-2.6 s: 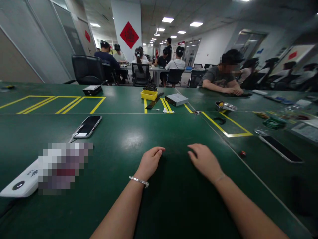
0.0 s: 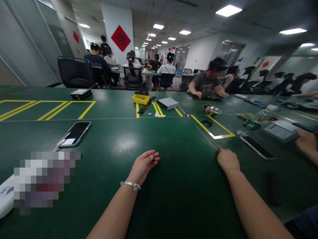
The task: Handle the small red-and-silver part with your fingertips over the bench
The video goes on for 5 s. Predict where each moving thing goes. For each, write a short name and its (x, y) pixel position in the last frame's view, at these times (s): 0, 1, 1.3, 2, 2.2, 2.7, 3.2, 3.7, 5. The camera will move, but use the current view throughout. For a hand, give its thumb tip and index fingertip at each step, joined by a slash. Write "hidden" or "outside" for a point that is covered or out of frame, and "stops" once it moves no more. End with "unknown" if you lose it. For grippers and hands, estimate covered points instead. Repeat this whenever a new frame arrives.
small red cap: hidden (167, 159) (168, 158) (164, 157) (164, 158) (192, 144) (211, 149) (235, 155) (235, 155)
small dark drive with silver plug: hidden (155, 155) (156, 157) (159, 160) (159, 159) (191, 146) (210, 151) (234, 157) hidden
left hand: (154, 156)/(154, 152) (153, 153)/(156, 153) (158, 160)/(156, 154) (160, 162)/(159, 160) (160, 162)/(159, 159) (158, 161)/(155, 151) (153, 157)/(152, 153) (155, 158)/(156, 152) (154, 157)/(156, 156)
right hand: (221, 153)/(218, 151) (168, 157)/(166, 156) (166, 161)/(165, 157) (165, 159)/(161, 156) (165, 160)/(161, 157) (193, 146)/(191, 143) (232, 154)/(231, 152) (165, 163)/(161, 154) unknown

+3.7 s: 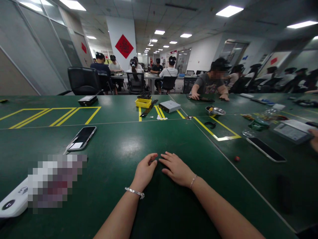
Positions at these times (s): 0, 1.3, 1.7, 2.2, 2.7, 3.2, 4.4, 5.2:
small red cap: (238, 158) (238, 158) (238, 158) (215, 156) (192, 155) (168, 153) (160, 159) (159, 161)
small dark drive with silver plug: (236, 159) hidden hidden (152, 158) (153, 157) (155, 156) (156, 159) (156, 160)
left hand: (156, 161)/(158, 155) (155, 160)/(157, 159) (162, 160)/(164, 156) (154, 158)/(153, 152) (154, 157)/(152, 152) (154, 156)/(157, 154) (158, 162)/(157, 158) (158, 164)/(158, 160)

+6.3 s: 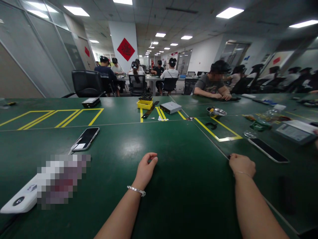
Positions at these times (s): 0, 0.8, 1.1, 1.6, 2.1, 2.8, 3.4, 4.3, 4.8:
small red cap: hidden (232, 155) (232, 155) (232, 155) (232, 155) (202, 155) (174, 155) (173, 156) (166, 161)
small dark drive with silver plug: hidden (232, 158) hidden hidden hidden (160, 157) (161, 157) (161, 163) (161, 163)
left hand: (156, 157)/(157, 155) (160, 162)/(161, 155) (161, 161)/(161, 158) (163, 164)/(165, 161) (165, 162)/(167, 159) (163, 159)/(162, 157) (160, 157)/(163, 159) (164, 165)/(162, 162) (162, 163)/(161, 164)

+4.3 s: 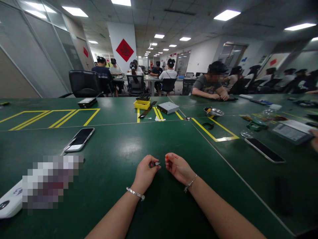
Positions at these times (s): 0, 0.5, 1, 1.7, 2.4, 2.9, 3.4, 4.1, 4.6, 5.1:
small red cap: (167, 157) (160, 162) (158, 161) (157, 161) (203, 159) (231, 158) stops
small dark drive with silver plug: (156, 164) (156, 164) (154, 163) (154, 163) (226, 155) (230, 158) (230, 158) (185, 158) (160, 159) (157, 156)
left hand: (159, 167)/(157, 163) (157, 164)/(156, 166) (155, 163)/(154, 166) (155, 164)/(154, 166) (157, 163)/(156, 158) (156, 161)/(156, 154) (161, 164)/(160, 155) (160, 163)/(160, 157) (160, 162)/(162, 158) (158, 158)/(158, 158)
right hand: (169, 156)/(167, 157) (162, 159)/(159, 163) (162, 159)/(157, 161) (160, 162)/(156, 163) (227, 154)/(225, 153) (201, 149)/(199, 143) (196, 147)/(200, 143) (229, 156)/(229, 154) (174, 154)/(171, 152) (200, 147)/(201, 139)

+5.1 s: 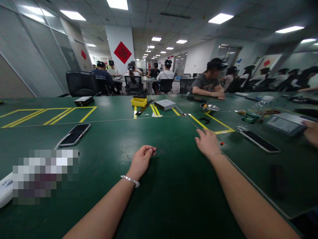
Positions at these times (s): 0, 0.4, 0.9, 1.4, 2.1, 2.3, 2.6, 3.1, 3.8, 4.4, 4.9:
small red cap: (222, 143) (206, 144) (183, 145) (158, 146) (155, 148) (153, 149) (152, 148) (151, 149) hidden hidden (226, 146)
small dark drive with silver plug: (154, 150) (151, 148) (148, 146) (146, 146) (152, 151) (152, 151) (150, 150) (149, 151) (151, 151) (219, 143) (226, 148)
left hand: (153, 149)/(154, 149) (153, 149)/(154, 148) (151, 148)/(149, 147) (145, 143)/(150, 149) (155, 153)/(153, 152) (154, 152)/(152, 152) (152, 152)/(150, 152) (152, 152)/(150, 152) (153, 153)/(151, 154) (151, 150)/(150, 148) (149, 148)/(149, 143)
right hand: (196, 139)/(197, 132) (222, 146)/(223, 147) (169, 140)/(170, 139) (162, 146)/(161, 144) (159, 147)/(156, 146) (157, 148)/(155, 148) (156, 148)/(153, 148) (155, 149)/(152, 150) (154, 151)/(152, 151) (219, 141)/(217, 141) (201, 136)/(198, 132)

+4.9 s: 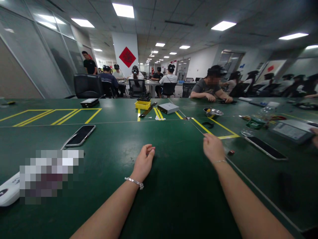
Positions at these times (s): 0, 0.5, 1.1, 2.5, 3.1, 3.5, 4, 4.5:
small red cap: (232, 152) (232, 152) (232, 152) (232, 152) hidden hidden hidden (162, 148)
small dark drive with silver plug: (230, 153) (230, 153) hidden (157, 153) (157, 150) (154, 150) (153, 151) (152, 152)
left hand: (153, 151)/(153, 146) (156, 154)/(157, 149) (157, 154)/(159, 153) (155, 150)/(157, 151) (156, 151)/(158, 150) (156, 151)/(154, 150) (157, 152)/(156, 150) (157, 154)/(154, 151)
right hand: (205, 140)/(202, 136) (193, 144)/(193, 141) (226, 148)/(231, 148) (178, 145)/(177, 138) (223, 149)/(223, 150) (180, 145)/(179, 143) (164, 142)/(164, 143) (162, 147)/(160, 146)

